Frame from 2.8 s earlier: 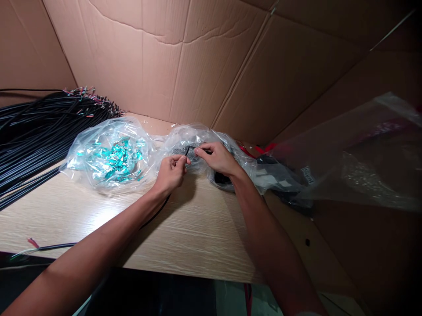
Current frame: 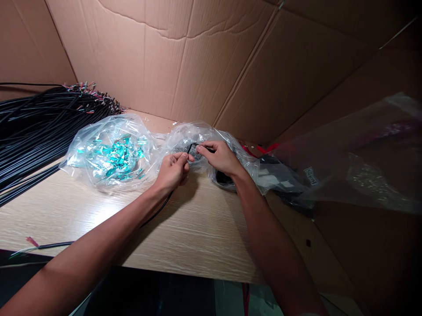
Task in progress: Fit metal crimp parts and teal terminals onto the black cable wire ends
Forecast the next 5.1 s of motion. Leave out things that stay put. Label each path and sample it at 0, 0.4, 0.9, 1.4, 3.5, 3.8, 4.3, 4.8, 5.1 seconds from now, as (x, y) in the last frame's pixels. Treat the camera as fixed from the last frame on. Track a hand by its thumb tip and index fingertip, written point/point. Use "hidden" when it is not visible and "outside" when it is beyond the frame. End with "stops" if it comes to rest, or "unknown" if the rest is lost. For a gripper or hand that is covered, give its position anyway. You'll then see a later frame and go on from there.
left hand: (188, 153)/(192, 159) (188, 153)/(193, 160) (192, 156)/(196, 162) (190, 158)/(192, 166) (189, 158)/(190, 171) (188, 159)/(188, 170) (183, 161)/(183, 167) (178, 165)/(182, 164) (177, 165)/(181, 163)

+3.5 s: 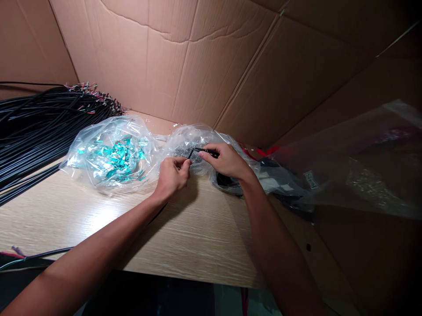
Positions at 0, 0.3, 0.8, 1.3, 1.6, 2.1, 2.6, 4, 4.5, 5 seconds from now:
left hand: (190, 160)/(191, 173) (189, 161)/(188, 172) (184, 163)/(184, 169) (179, 167)/(182, 166) stops

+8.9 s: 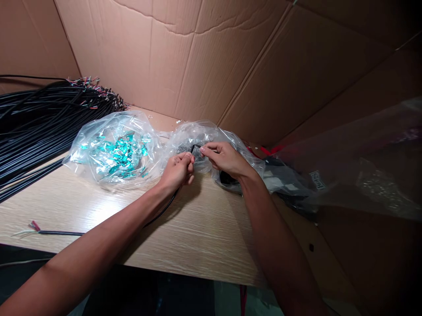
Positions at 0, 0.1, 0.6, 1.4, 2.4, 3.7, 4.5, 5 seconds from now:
black cable with colored wire ends: (165, 208) (165, 208) (165, 209) (165, 208) (157, 201) (142, 208) (149, 204) (146, 194)
black thread snips: (210, 149) (210, 149) (210, 150) (211, 149) (239, 159) (245, 167) (243, 167) (239, 167)
left hand: (192, 152)/(193, 161) (192, 153)/(193, 161) (193, 153)/(194, 162) (193, 154)/(194, 160) (209, 169)/(207, 180) (216, 178)/(210, 184) (207, 176)/(202, 185) (202, 173)/(201, 182)
right hand: (199, 146)/(203, 158) (199, 147)/(203, 158) (199, 148)/(204, 158) (200, 146)/(203, 157) (227, 155)/(221, 160) (229, 163)/(222, 164) (224, 165)/(220, 165) (223, 164)/(217, 167)

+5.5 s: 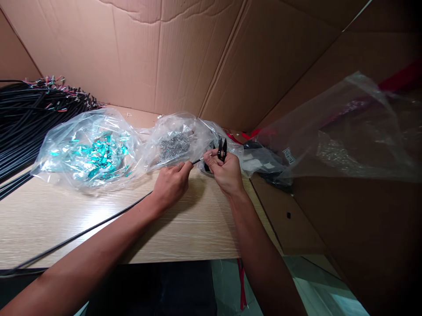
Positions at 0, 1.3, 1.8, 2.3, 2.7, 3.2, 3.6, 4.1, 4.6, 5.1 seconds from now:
black cable with colored wire ends: (132, 206) (137, 213) (130, 199) (130, 195) (130, 194) (129, 195) (128, 194) (128, 194) stops
black thread snips: (222, 152) (222, 154) (222, 153) (209, 160) (215, 155) (219, 154) (213, 157) stops
left hand: (186, 169)/(189, 173) (194, 169)/(187, 176) (187, 167)/(188, 176) (183, 169)/(189, 173) (184, 168)/(190, 173) stops
right hand: (203, 153)/(204, 156) (201, 152)/(205, 155) (203, 150)/(206, 155) (198, 157)/(200, 160) (200, 153)/(203, 157) (197, 152)/(200, 154) (196, 153)/(199, 155) (193, 155)/(195, 156) stops

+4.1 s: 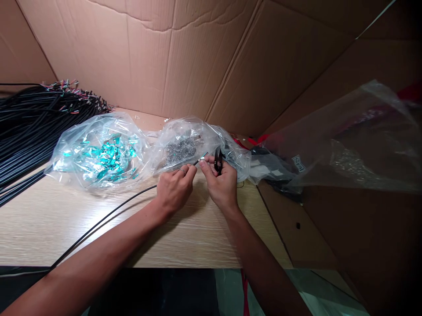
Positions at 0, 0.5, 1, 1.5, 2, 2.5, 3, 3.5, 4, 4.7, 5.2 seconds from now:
black cable with colored wire ends: (134, 197) (134, 197) (134, 200) (132, 197) (135, 205) (137, 203) (138, 205) (138, 207) (139, 205) (131, 212) (131, 212)

